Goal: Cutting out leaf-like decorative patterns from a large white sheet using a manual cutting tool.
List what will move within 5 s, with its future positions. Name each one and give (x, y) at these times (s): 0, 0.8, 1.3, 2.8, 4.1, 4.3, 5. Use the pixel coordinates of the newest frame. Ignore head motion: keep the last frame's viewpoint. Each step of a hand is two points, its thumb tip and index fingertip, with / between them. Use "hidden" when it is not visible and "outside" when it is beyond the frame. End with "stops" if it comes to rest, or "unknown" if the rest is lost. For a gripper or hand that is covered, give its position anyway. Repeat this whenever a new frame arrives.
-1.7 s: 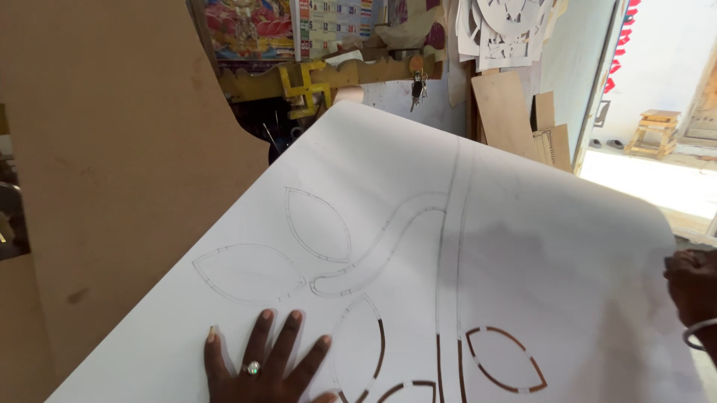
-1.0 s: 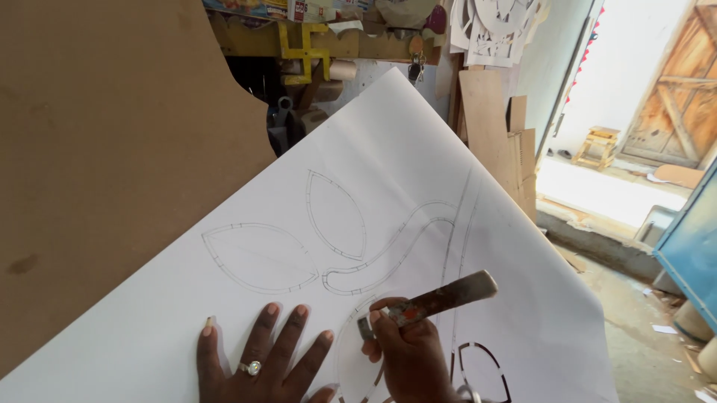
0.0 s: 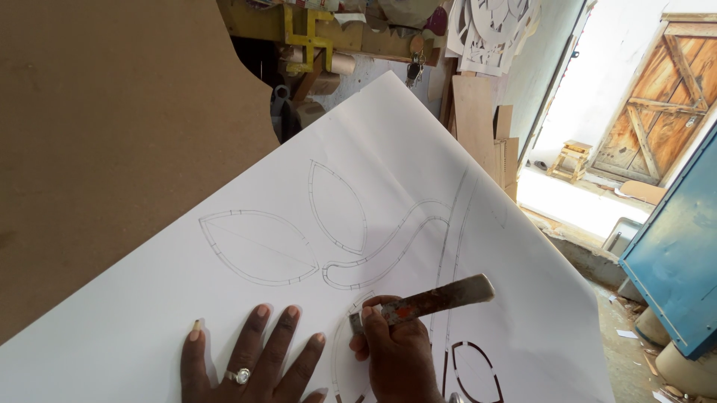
flat metal cutting knife: (426, 303) (429, 300) (430, 298) (426, 304) (427, 321) (425, 325) (438, 300)
right hand: (370, 304)/(363, 311) (368, 302)/(362, 312) (369, 303)/(362, 314) (359, 317)/(356, 328) (355, 350)/(356, 345) (357, 357)/(356, 351) (379, 320)/(372, 321)

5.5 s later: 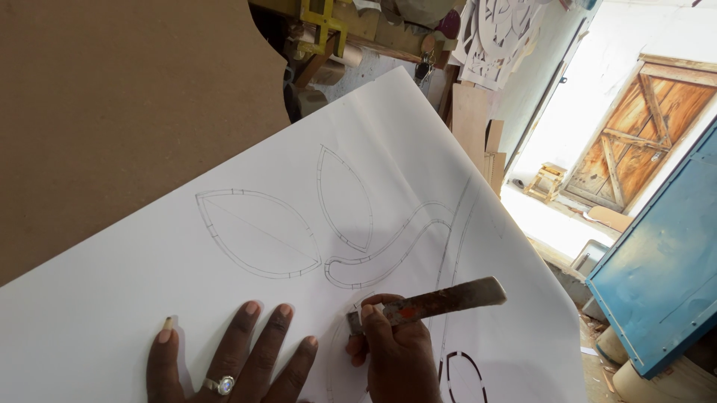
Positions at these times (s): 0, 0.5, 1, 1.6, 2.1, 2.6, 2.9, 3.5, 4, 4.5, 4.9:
flat metal cutting knife: (430, 305) (429, 299) (425, 301) (419, 306) (416, 311) (415, 319) (413, 322) (408, 338) (417, 336) (414, 340) (408, 349)
left hand: (298, 400)/(299, 343) outside/(299, 344) outside/(300, 344) outside/(298, 343) outside/(299, 345) outside/(300, 345) outside/(302, 346) outside/(301, 348) outside/(300, 342) (309, 400)/(304, 338) (321, 388)/(308, 335)
right hand: (371, 298)/(363, 307) (368, 298)/(358, 309) (364, 303)/(355, 313) (354, 313)/(346, 325) (348, 327)/(343, 339) (343, 342)/(346, 347) (341, 350)/(343, 346) (344, 381)/(358, 349) (350, 360)/(353, 353) (346, 366)/(356, 345) (330, 369)/(331, 363)

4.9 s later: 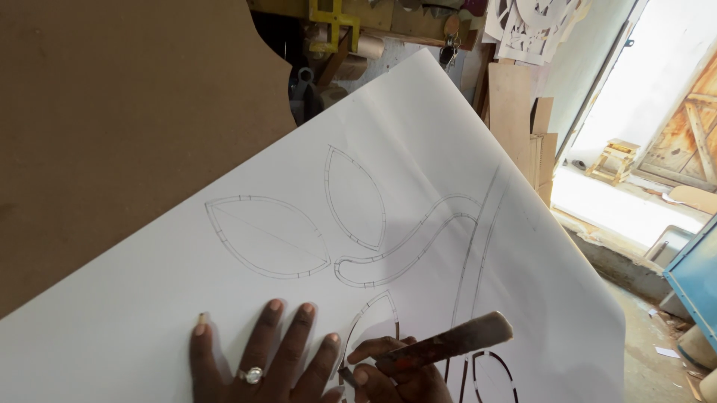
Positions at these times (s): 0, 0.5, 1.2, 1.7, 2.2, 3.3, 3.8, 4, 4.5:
flat metal cutting knife: (431, 349) (437, 336) (476, 315) (454, 267) (444, 266) (452, 259) (454, 263) (441, 246) (432, 253)
thin white paper strip: (351, 331) (372, 329) hidden hidden hidden hidden hidden hidden hidden
left hand: (339, 390)/(325, 339) (346, 323)/(345, 302) (356, 349)/(344, 330) (361, 366)/(359, 318) (361, 364)/(359, 313) (360, 360)/(356, 310) (361, 361)/(357, 310) (360, 358)/(358, 312) (358, 354)/(353, 310)
right hand: (353, 368)/(355, 362) (374, 349)/(372, 347) (421, 325)/(419, 336) (393, 292)/(389, 294) (385, 293)/(382, 292) (394, 289)/(389, 293) (389, 287)/(386, 290) (386, 281)/(383, 282) (383, 298)/(381, 305)

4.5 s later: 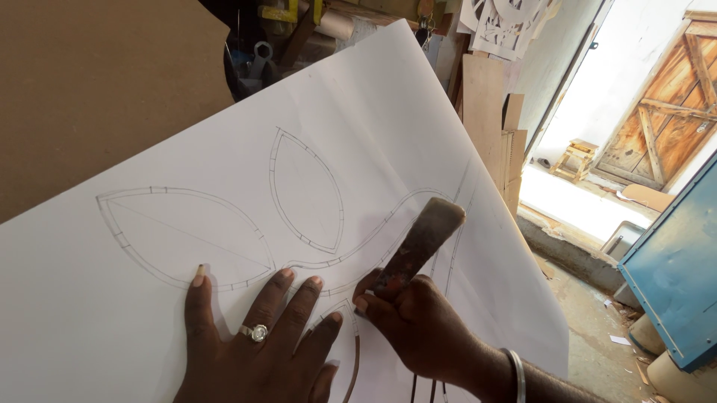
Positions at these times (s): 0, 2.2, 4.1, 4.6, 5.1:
large white paper sheet with leaf pattern: (337, 269) (348, 273) (292, 260) (330, 306) (327, 302)
flat metal cutting knife: (411, 254) hidden hidden hidden (433, 260)
left hand: (333, 369)/(328, 321) (326, 371)/(317, 314) outside outside/(270, 362) outside/(266, 357)

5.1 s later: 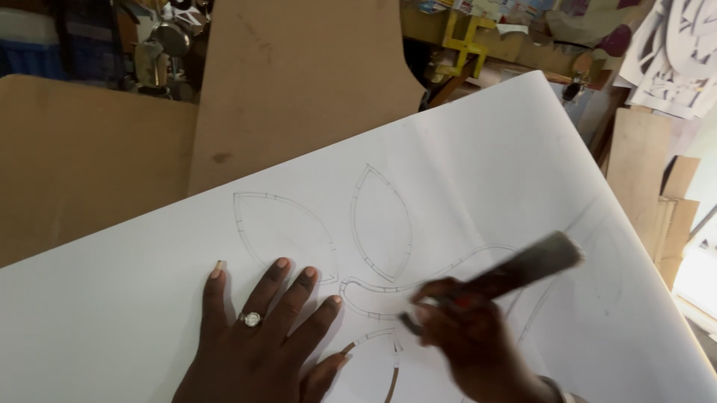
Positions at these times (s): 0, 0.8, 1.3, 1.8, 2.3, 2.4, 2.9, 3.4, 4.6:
flat metal cutting knife: (495, 282) (421, 253) (406, 231) (400, 238) (395, 243) (394, 241) (396, 254) (387, 263) (444, 269)
left hand: (338, 357)/(327, 303) (332, 359)/(318, 305) (330, 354)/(318, 302) (329, 355)/(316, 299) (329, 351)/(315, 298) (330, 350)/(314, 298) (329, 348)/(314, 296) (328, 347)/(313, 296) (324, 346)/(306, 296)
right hand: (421, 312)/(419, 303) (352, 282)/(350, 288) (344, 276)/(345, 288) (344, 286)/(341, 292) (346, 293)/(348, 295) (347, 292)/(352, 297) (355, 301)/(360, 304) (361, 307)/(367, 309) (375, 302)/(371, 301)

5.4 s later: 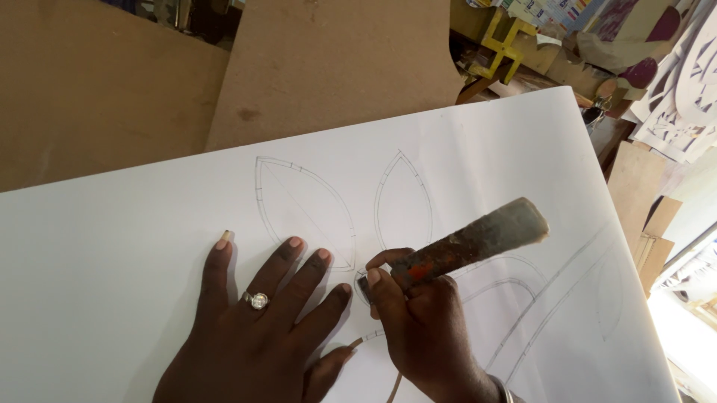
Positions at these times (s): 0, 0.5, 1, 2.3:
flat metal cutting knife: (457, 251) (457, 247) (447, 231) (428, 249)
right hand: (375, 277)/(370, 292) (372, 271)/(365, 271) (369, 273)/(365, 284) (380, 301)/(372, 295)

